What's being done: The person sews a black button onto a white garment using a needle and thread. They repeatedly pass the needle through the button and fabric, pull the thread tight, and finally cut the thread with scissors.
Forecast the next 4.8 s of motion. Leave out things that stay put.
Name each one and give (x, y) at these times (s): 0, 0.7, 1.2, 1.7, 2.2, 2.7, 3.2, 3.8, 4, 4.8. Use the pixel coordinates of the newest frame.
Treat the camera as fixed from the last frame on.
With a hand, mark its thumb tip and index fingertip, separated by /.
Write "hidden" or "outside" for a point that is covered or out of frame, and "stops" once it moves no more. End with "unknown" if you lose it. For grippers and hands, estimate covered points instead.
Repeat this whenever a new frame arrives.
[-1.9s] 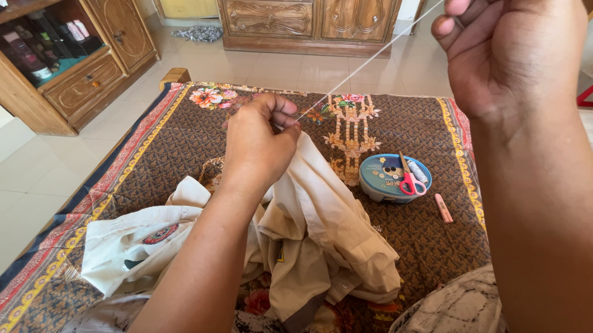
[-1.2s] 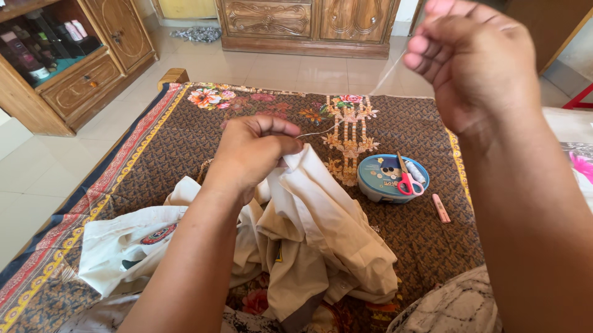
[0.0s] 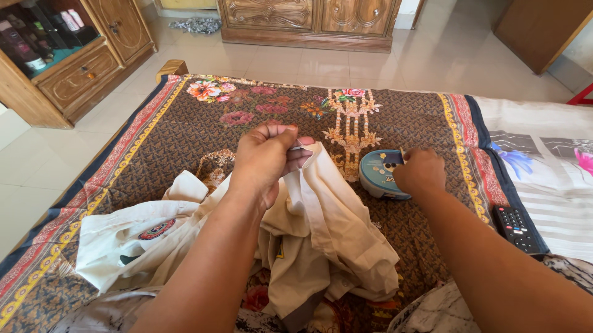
white garment: (273, 227) (248, 221) (259, 223) (252, 219) (251, 218) (248, 220) (285, 233) (274, 236) (272, 236) (276, 240)
pink-handled scissors: (403, 159) (403, 159) (403, 159) (403, 159) (409, 168) (405, 170) (402, 95) (282, 187) (267, 192) (272, 186)
needle with white thread: (300, 146) (332, 155) hidden hidden hidden hidden hidden (276, 118) (271, 117) (278, 115)
left hand: (293, 128)/(294, 133) (322, 138)/(325, 139) (361, 126)/(360, 129) (376, 138)/(370, 144) (377, 147)/(374, 152) (346, 131)/(347, 131) (316, 117)/(317, 117) (260, 110)/(262, 112) (254, 108)/(258, 112) (261, 109)/(262, 111)
right hand: (402, 169)/(406, 160) (408, 177)/(413, 175) (407, 175)/(416, 168) (408, 179)/(416, 183) (395, 176)/(412, 184) (396, 175)/(422, 178) (380, 113)/(396, 125) (295, 171)/(296, 214) (287, 178)/(290, 221) (290, 175)/(293, 216)

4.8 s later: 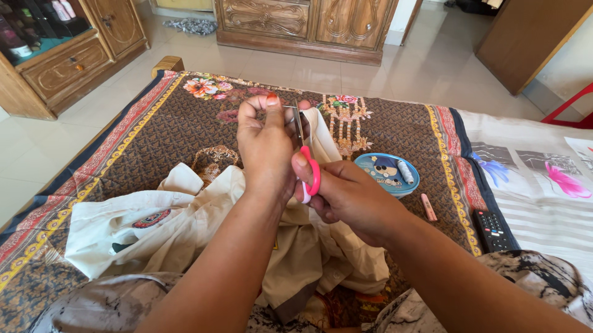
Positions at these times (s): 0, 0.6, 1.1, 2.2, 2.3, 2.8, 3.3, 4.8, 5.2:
white garment: (280, 227) (281, 226) (284, 223) (280, 207) (277, 206) (270, 210) (266, 210) (345, 259) (345, 259)
pink-handled scissors: (305, 153) (305, 150) (310, 148) (410, 150) (408, 159) (398, 177) (399, 176) hidden hidden
left hand: (273, 99)/(273, 101) (276, 97)/(278, 103) (281, 97)/(282, 104) (393, 147)/(390, 150) (394, 156)/(391, 158) (390, 180)/(387, 182) (392, 182)/(392, 186) (346, 119)/(352, 120) (339, 109)/(340, 111)
right hand: (302, 160)/(300, 202) (301, 159)/(300, 198) (301, 173)/(305, 199) (398, 170)/(405, 178) (400, 179)/(410, 188) (395, 193)/(410, 193) (399, 190)/(408, 193) (360, 138)/(359, 136) (347, 122)/(345, 107)

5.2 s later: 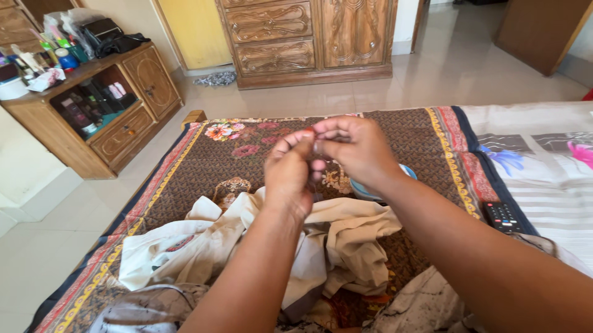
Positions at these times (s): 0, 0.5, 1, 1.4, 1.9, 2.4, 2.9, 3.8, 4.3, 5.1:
needle with white thread: hidden (313, 146) (318, 152) (355, 116) (341, 141) (328, 164) (339, 174) (344, 165) (339, 161) (338, 152)
left hand: (308, 134)/(310, 135) (299, 127)/(297, 123) (274, 131)/(272, 122) (276, 135)/(269, 130) (321, 139)/(320, 123) (299, 139)/(302, 128) (332, 176)/(329, 179) (338, 158)/(341, 161) (331, 163)/(333, 162) (336, 155)/(337, 156)
right hand: (318, 143)/(315, 131) (322, 157)/(316, 158) (339, 158)/(329, 159) (389, 117)/(380, 115) (359, 146)/(352, 138) (345, 182)/(347, 178) (346, 177)/(350, 176) (343, 170)/(364, 164) (341, 172)/(361, 159) (349, 151)/(375, 147)

